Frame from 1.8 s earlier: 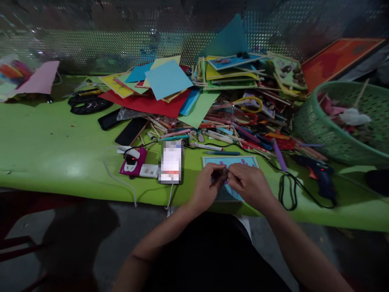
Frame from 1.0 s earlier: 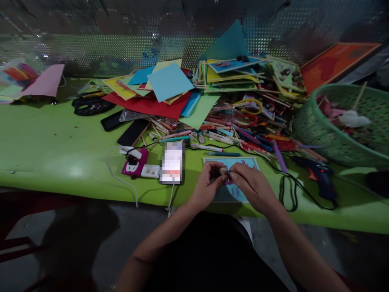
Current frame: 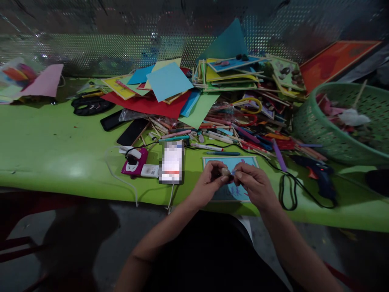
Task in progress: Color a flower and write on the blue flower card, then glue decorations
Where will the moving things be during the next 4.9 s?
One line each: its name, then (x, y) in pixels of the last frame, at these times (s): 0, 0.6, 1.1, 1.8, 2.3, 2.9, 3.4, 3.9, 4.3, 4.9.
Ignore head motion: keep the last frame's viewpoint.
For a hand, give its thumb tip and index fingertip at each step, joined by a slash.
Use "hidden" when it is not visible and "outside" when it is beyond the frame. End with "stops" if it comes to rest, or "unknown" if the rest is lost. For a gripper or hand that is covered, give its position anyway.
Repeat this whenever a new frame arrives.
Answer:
dark blue hot glue gun: (318, 172) (318, 172) (318, 172) outside (362, 184) (301, 180) (275, 178) (272, 178) (269, 179) (268, 179)
small pale pebble decoration: (225, 172) (226, 169) (224, 167) (225, 166) (223, 167) (218, 168) (220, 165) stops
left hand: (231, 177)/(224, 170) (225, 171)/(227, 167) (224, 169)/(224, 166) (227, 171)/(222, 163) (226, 171)/(224, 164) (223, 172)/(218, 163) (222, 169)/(222, 163) stops
right hand: (234, 173)/(236, 184) (265, 176)/(260, 182) unknown

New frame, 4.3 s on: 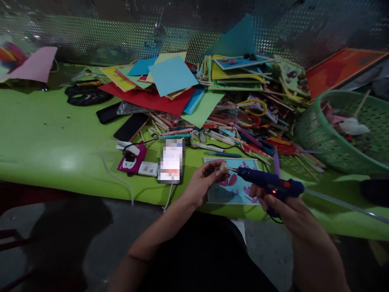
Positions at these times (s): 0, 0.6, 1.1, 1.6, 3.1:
dark blue hot glue gun: (272, 184) (271, 184) (272, 184) (271, 184) (339, 198)
small pale pebble decoration: (224, 167) (224, 168) (225, 168) (225, 168) (231, 177)
left hand: (225, 171)/(224, 165) (225, 171)/(224, 166) (225, 172)/(225, 167) (225, 172)/(225, 166) (234, 180)/(232, 173)
right hand: (262, 194)/(256, 197) (260, 196)/(255, 196) (261, 194)/(255, 195) (260, 196)/(254, 196) (325, 202)/(311, 203)

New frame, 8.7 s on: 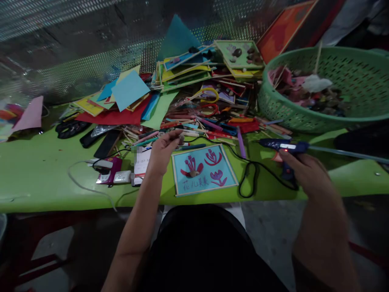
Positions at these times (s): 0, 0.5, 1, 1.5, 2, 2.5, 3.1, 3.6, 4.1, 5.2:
small pale pebble decoration: (181, 137) (186, 148) (181, 145) (186, 140) (185, 147) stops
left hand: (179, 140)/(181, 131) (187, 152)/(186, 143) (180, 148)/(179, 145) (168, 144)/(172, 143) (183, 151)/(185, 147) (181, 151)/(185, 147) (184, 155)/(187, 151) stops

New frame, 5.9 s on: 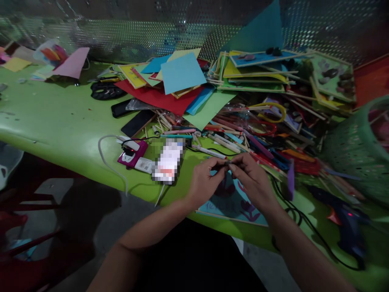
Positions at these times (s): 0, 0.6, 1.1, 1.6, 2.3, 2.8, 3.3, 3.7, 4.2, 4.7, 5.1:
left hand: (226, 168)/(229, 165) (224, 169)/(229, 166) (225, 169)/(229, 166) (225, 169)/(229, 165) (225, 162)/(228, 163) (225, 160)/(223, 165) (226, 164)/(231, 155) (226, 166)/(232, 159) stops

